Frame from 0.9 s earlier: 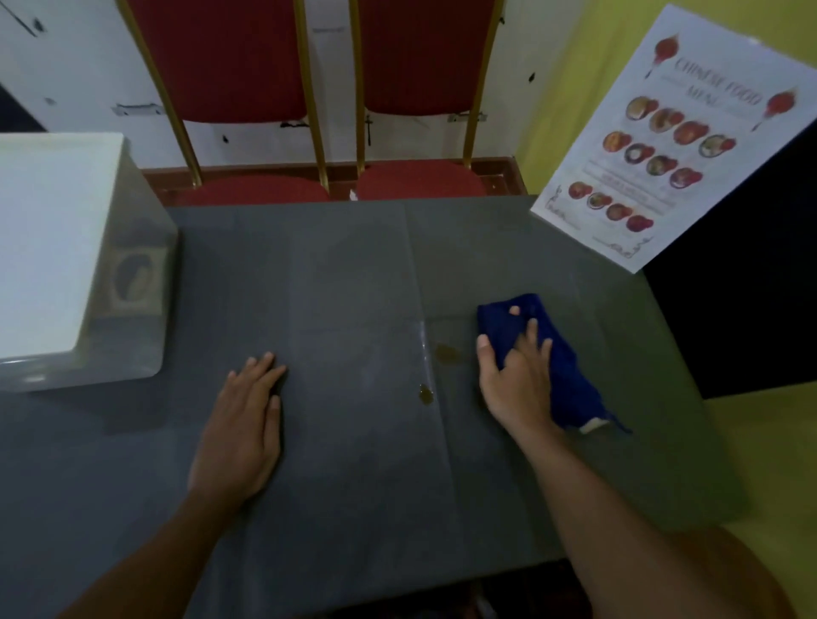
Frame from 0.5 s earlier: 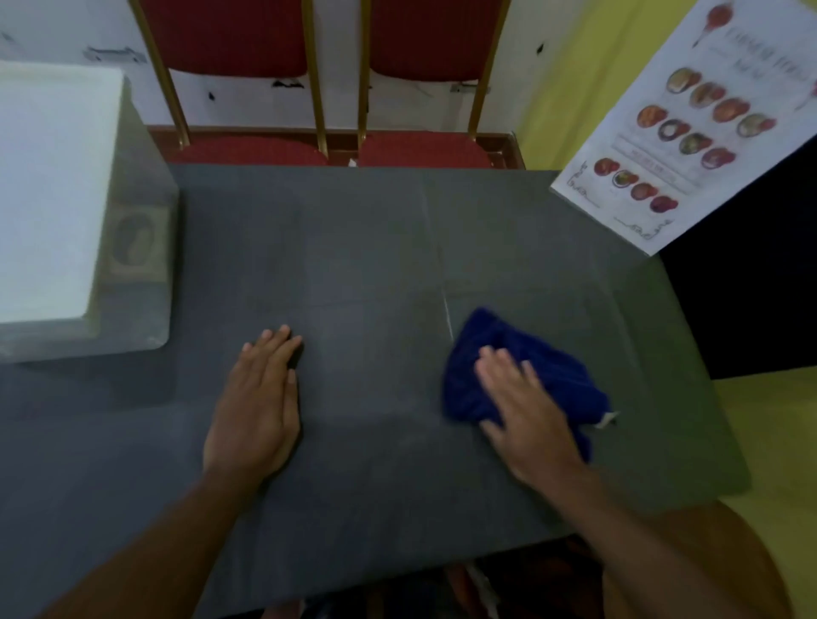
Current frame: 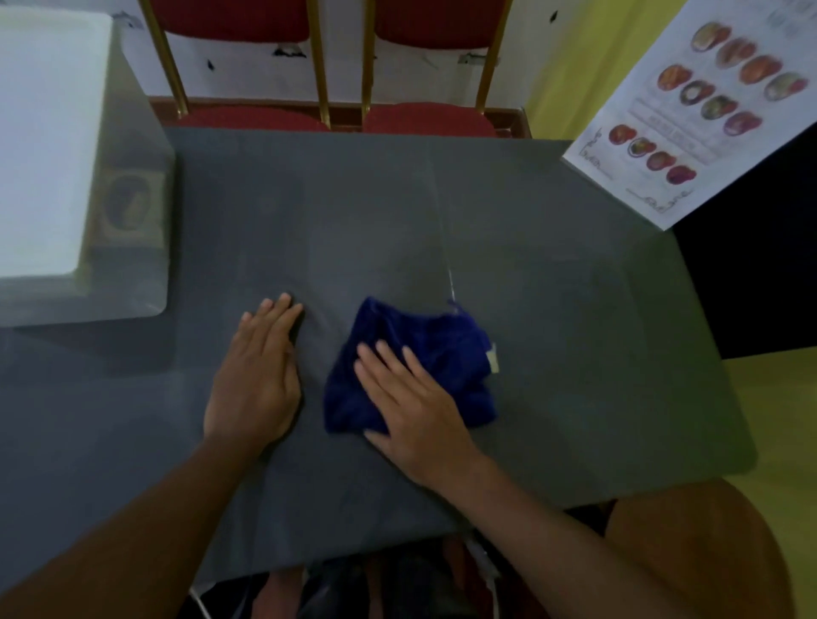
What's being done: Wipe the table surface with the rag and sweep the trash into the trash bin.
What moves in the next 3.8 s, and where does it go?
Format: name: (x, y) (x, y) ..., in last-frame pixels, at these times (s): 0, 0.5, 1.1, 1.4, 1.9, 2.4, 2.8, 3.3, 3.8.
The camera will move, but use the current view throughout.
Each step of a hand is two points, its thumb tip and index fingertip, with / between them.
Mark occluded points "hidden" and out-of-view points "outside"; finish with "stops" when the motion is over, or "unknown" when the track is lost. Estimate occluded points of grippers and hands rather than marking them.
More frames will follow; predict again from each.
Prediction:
blue rag: (411, 366) (431, 309) (465, 312) (409, 462) (363, 429) (478, 425) (728, 503) outside (722, 581)
left hand: (286, 345)/(292, 308) (285, 348)/(292, 309) (283, 346)/(294, 307) (275, 351)/(292, 308) (274, 352)/(294, 308) (431, 459)/(445, 346) (731, 499)/(702, 469) outside (664, 591)/(671, 559)
right hand: (369, 426)/(368, 361) (373, 351)/(387, 296) (399, 342)/(414, 289) (369, 541)/(354, 463) (318, 501)/(322, 424) (480, 410)/(457, 406) (768, 528)/(739, 481) outside outside/(712, 573)

